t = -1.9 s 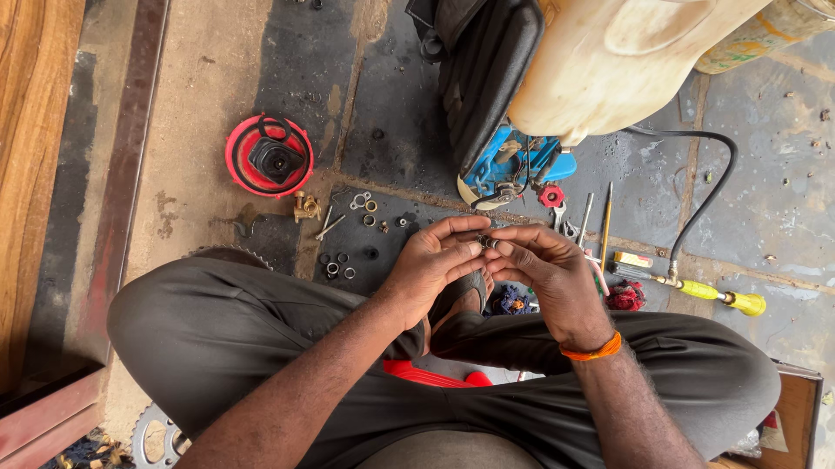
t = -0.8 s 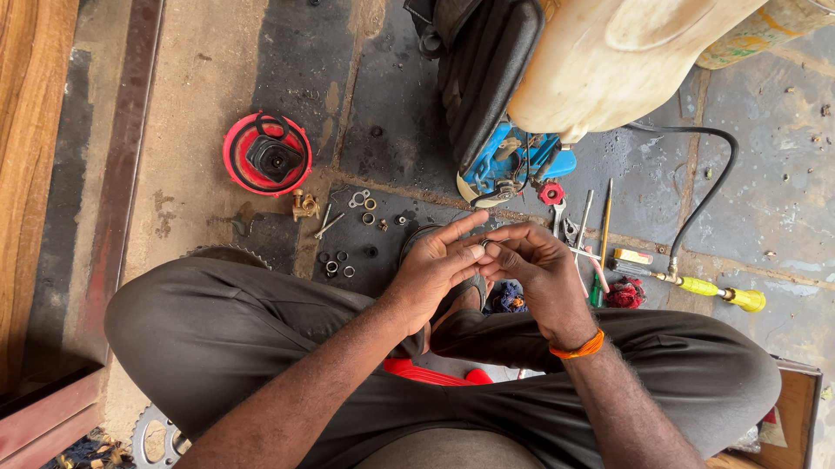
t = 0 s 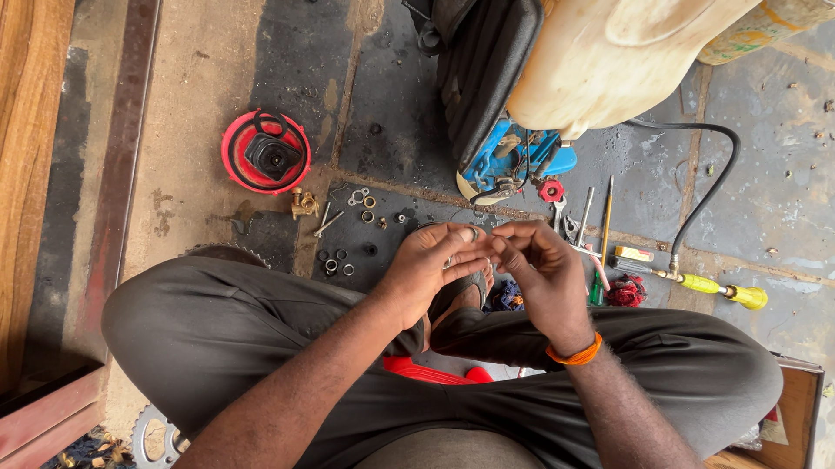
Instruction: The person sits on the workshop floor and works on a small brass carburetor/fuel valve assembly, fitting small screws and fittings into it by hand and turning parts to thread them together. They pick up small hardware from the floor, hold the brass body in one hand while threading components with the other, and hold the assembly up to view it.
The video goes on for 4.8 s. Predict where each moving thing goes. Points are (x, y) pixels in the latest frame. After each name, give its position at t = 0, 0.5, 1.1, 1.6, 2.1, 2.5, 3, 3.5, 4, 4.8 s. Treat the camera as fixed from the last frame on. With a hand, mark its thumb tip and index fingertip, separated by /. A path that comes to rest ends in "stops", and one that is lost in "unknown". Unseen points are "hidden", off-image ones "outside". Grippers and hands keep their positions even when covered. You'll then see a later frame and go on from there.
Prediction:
small metal valve assembly: (474, 234) (465, 224) (468, 234) (462, 236) (481, 235) (476, 225) (473, 226) (491, 235) (487, 239) (479, 237)
left hand: (462, 229)/(479, 240) (454, 222)/(474, 227) (462, 232)/(473, 241) (451, 231)/(470, 243) (466, 233)/(492, 249) (458, 221)/(486, 232) (460, 222)/(484, 230) (474, 232)/(490, 239) (475, 241)/(490, 244) (471, 235)/(487, 242)
right hand: (496, 248)/(494, 230) (449, 280)/(448, 255) (478, 252)/(478, 234) (474, 259)/(468, 236) (481, 257)/(488, 244) (491, 249)/(503, 237) (460, 270)/(454, 246) (501, 250)/(502, 230) (490, 252)/(491, 234) (477, 259)/(480, 226)

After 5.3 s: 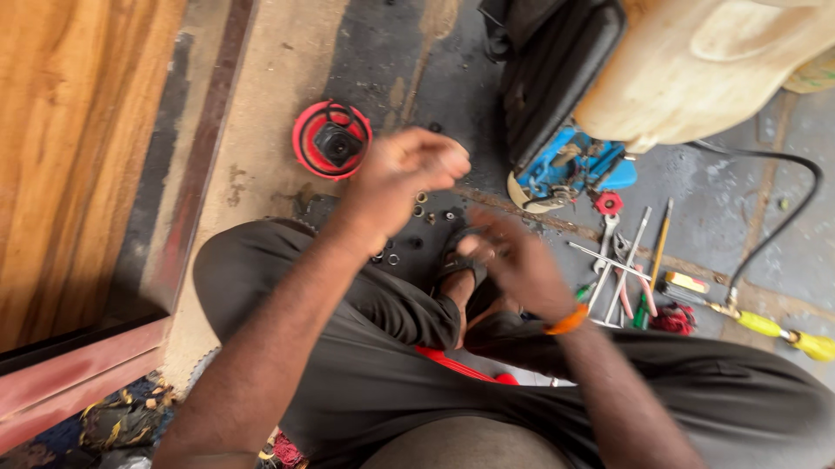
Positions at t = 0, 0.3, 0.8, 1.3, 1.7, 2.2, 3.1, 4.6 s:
small metal valve assembly: hidden hidden hidden hidden (438, 152) (553, 201) hidden (552, 248)
black rubber seal ring: hidden hidden hidden hidden hidden (650, 232) hidden (554, 245)
left hand: (450, 156)/(456, 154) (377, 116)/(384, 116) (399, 114)/(407, 113) (417, 121)/(421, 121) (440, 157)/(436, 154) (557, 220)/(549, 201) (550, 241)/(563, 231) (541, 259)/(549, 235)
right hand: (466, 250)/(474, 212) (394, 322)/(405, 302) (417, 253)/(413, 236) (418, 249)/(416, 234) (503, 220)/(486, 204) (683, 253)/(646, 216) (577, 253)/(561, 222) (562, 269)/(558, 251)

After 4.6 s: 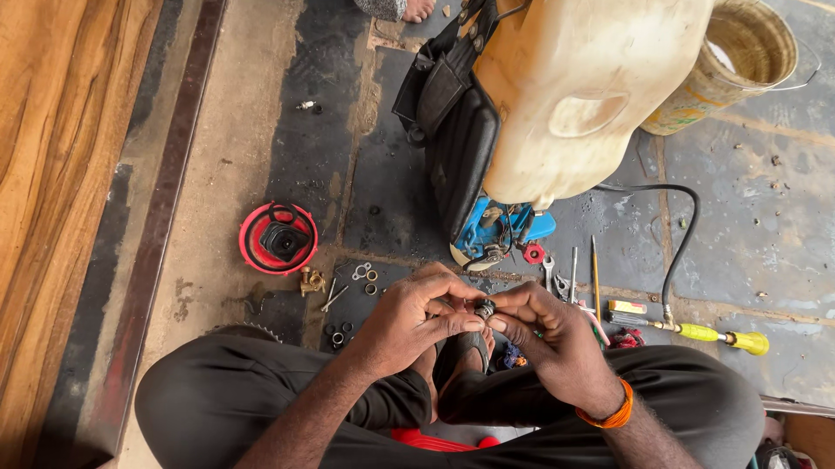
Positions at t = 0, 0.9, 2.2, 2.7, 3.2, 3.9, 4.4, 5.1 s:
left hand: (475, 321)/(479, 298) (481, 330)/(476, 305) (488, 320)/(474, 303) (477, 301)/(492, 297) (478, 304)/(473, 297) (467, 292)/(496, 313) (472, 301)/(498, 302) (465, 298)/(498, 303)
right hand: (498, 326)/(491, 310) (510, 334)/(495, 315) (488, 325)/(491, 306) (492, 321)/(494, 288) (478, 321)/(485, 291) (480, 326)/(491, 295) stops

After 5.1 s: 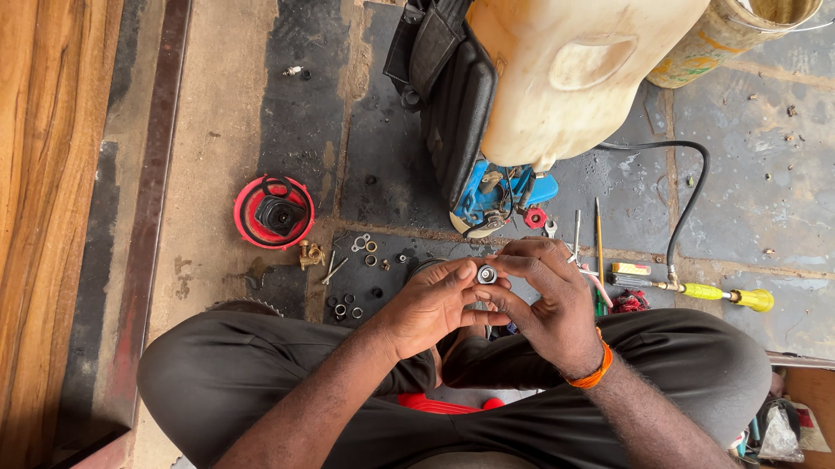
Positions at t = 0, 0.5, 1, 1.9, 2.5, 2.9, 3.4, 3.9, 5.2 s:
small metal valve assembly: (487, 275) (485, 274) (504, 263) (495, 269) (488, 271) (490, 259) hidden hidden hidden
black rubber seal ring: (487, 275) (485, 274) (502, 260) (495, 267) (488, 271) (490, 259) hidden hidden hidden
small silver valve fitting: (402, 258) (402, 258) (402, 258) (402, 258) (402, 258) (402, 258) hidden hidden (485, 288)
left hand: (463, 266)/(497, 269) (468, 262)/(497, 271) (486, 283)/(480, 241) (483, 280)/(492, 250) (489, 290)/(490, 254) (486, 275)/(480, 232) (287, 181)/(308, 178) (281, 177)/(304, 176) (475, 290)/(477, 280)
right hand: (484, 295)/(493, 262) (482, 293)/(490, 264) (523, 265)/(493, 247) (515, 266)/(489, 253) (512, 270)/(487, 260) (504, 258)/(487, 251) (371, 284)/(367, 271) (374, 266)/(376, 260) (485, 302)/(485, 276)

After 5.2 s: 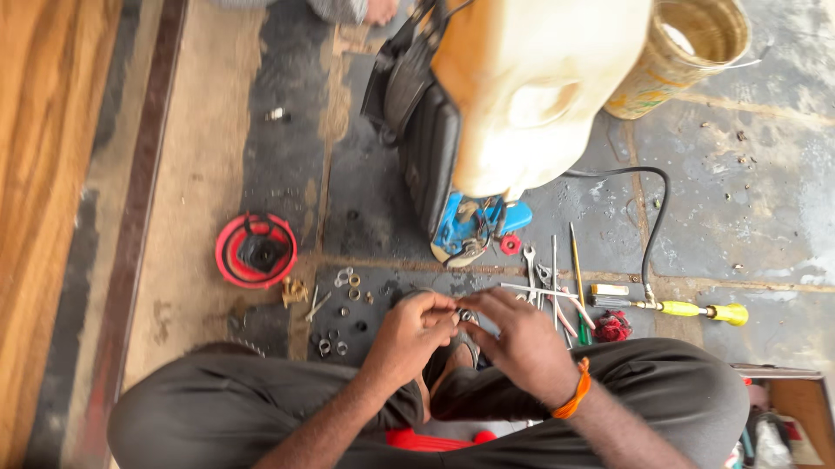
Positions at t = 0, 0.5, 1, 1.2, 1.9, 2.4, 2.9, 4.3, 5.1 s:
small silver valve fitting: (466, 315) (451, 311) (446, 298) (445, 293) (445, 287) hidden hidden hidden hidden
left hand: (453, 318)/(456, 308) (449, 319)/(448, 307) (443, 305)/(439, 297) (443, 305)/(434, 292) (436, 294)/(436, 285) (428, 301)/(435, 298) (400, 304)/(390, 306) (402, 279)/(460, 285) (381, 269)/(442, 270)
right hand: (463, 328)/(461, 303) (460, 329)/(457, 298) (457, 318)/(444, 287) (447, 305)/(442, 279) (452, 302)/(445, 276) (447, 328)/(433, 287) (455, 330)/(448, 330) (446, 361)/(425, 316) (440, 305)/(436, 295)

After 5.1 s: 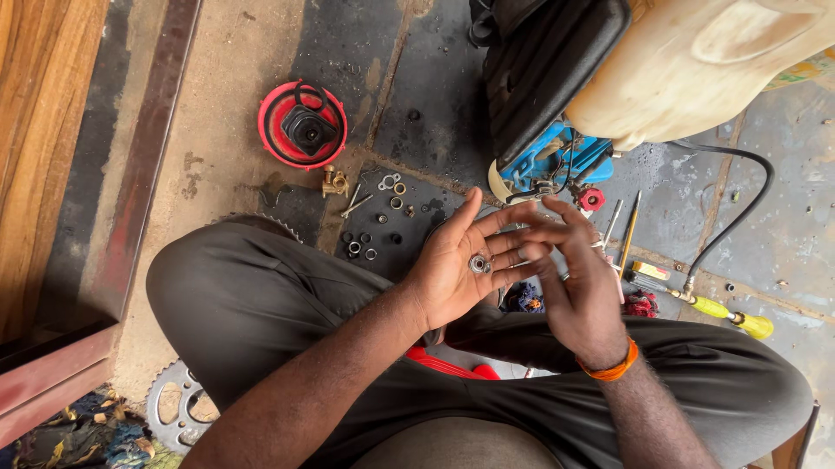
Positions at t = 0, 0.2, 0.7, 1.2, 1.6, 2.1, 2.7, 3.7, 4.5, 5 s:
small metal valve assembly: (479, 264) (478, 263) (477, 267) (483, 245) (482, 250) (482, 256) (482, 264) hidden hidden hidden
small silver valve fitting: hidden (514, 248) (496, 263) (527, 246) (527, 248) (528, 246) hidden (521, 246) stops
left hand: (469, 190)/(533, 211) (459, 186)/(534, 205) (464, 192)/(527, 219) (514, 241)/(522, 236) (514, 242)/(521, 239) (513, 239)/(520, 240) (509, 241)/(512, 246) (508, 231)/(524, 243) (507, 239)/(519, 241) (513, 240)/(516, 248)
right hand: (530, 251)/(528, 238) (533, 246)/(530, 221) (497, 279)/(501, 253) (532, 264)/(542, 242) (536, 262)/(538, 243) (548, 261)/(543, 244) (566, 253)/(560, 243) (542, 258)/(534, 244) stops

